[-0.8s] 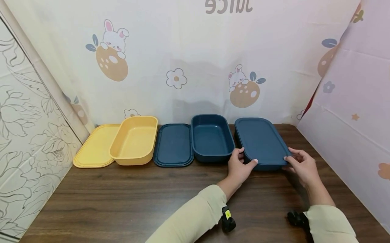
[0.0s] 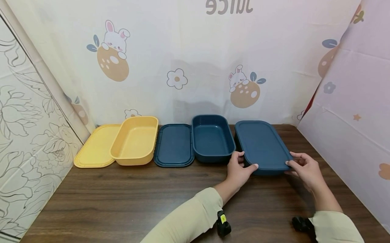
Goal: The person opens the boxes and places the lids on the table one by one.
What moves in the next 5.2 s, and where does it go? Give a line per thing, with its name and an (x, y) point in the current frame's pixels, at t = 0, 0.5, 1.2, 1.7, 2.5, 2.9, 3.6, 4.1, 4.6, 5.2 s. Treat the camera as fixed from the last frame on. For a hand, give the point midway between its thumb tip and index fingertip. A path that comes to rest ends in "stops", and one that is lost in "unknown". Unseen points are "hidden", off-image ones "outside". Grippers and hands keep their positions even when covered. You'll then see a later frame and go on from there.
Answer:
dark blue box: (268, 172) (268, 174) (269, 177) (269, 178) (269, 178) (269, 179) (270, 183) (270, 185) stops
dark blue lid: (263, 144) (264, 146) (264, 149) (264, 149) (264, 149) (265, 150) (266, 153) (266, 154) stops
left hand: (258, 159) (259, 161) (259, 164) (258, 164) (255, 158) (255, 160) (254, 164) stops
right hand: (294, 157) (294, 160) (296, 163) (297, 161) (294, 149) (294, 152) (295, 155) (296, 157) stops

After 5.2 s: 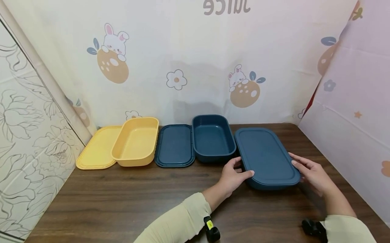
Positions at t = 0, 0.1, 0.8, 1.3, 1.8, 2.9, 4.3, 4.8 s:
dark blue box: (271, 187) (271, 187) (272, 187) (272, 187) (272, 187) (272, 187) hidden (264, 181)
right hand: (298, 158) (298, 158) (299, 160) (299, 162) (301, 167) (289, 186) (292, 183) (295, 180)

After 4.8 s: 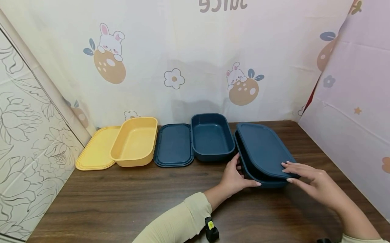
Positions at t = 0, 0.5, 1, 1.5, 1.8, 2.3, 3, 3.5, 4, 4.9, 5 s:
dark blue box: (263, 180) (257, 171) (256, 167) (257, 165) (257, 165) (258, 162) (260, 160) (262, 159) stops
dark blue lid: (267, 150) (268, 148) (270, 147) (270, 146) (270, 146) (271, 145) (272, 142) (274, 140) (276, 139) (280, 138) (281, 138)
right hand: (294, 178) (295, 177) (296, 175) (297, 175) (297, 174) (299, 173) (300, 171) (302, 169) (304, 169) (309, 167) (309, 166)

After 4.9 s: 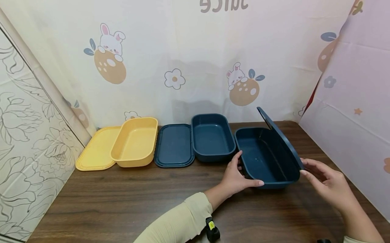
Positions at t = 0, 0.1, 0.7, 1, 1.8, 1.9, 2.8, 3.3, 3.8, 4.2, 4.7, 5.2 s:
dark blue lid: (281, 138) (281, 138) (283, 138) (284, 138) (287, 139) (288, 139) (292, 138) (294, 138) (299, 137) (301, 140) (304, 141) (308, 142)
right hand: (310, 167) (310, 167) (311, 167) (312, 167) (315, 166) (316, 165) (321, 164) (322, 165) (326, 163) (328, 164) (332, 165) (333, 166)

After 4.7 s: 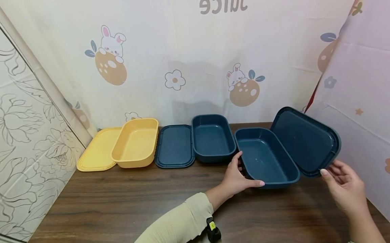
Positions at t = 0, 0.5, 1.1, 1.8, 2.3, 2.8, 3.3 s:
dark blue lid: (305, 141) (308, 142) (312, 143) (316, 143) (316, 144) (316, 145) (315, 147)
right hand: (332, 165) (334, 166) (338, 166) (340, 164) (337, 163) (337, 162) (339, 159)

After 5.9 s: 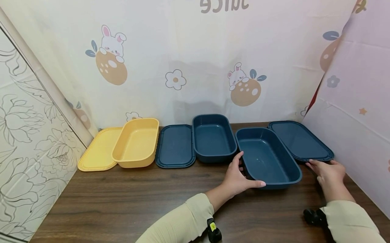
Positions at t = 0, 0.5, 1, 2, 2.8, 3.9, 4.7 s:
dark blue box: (268, 158) (268, 158) (268, 157) (267, 158) (267, 158) (265, 151) (263, 147)

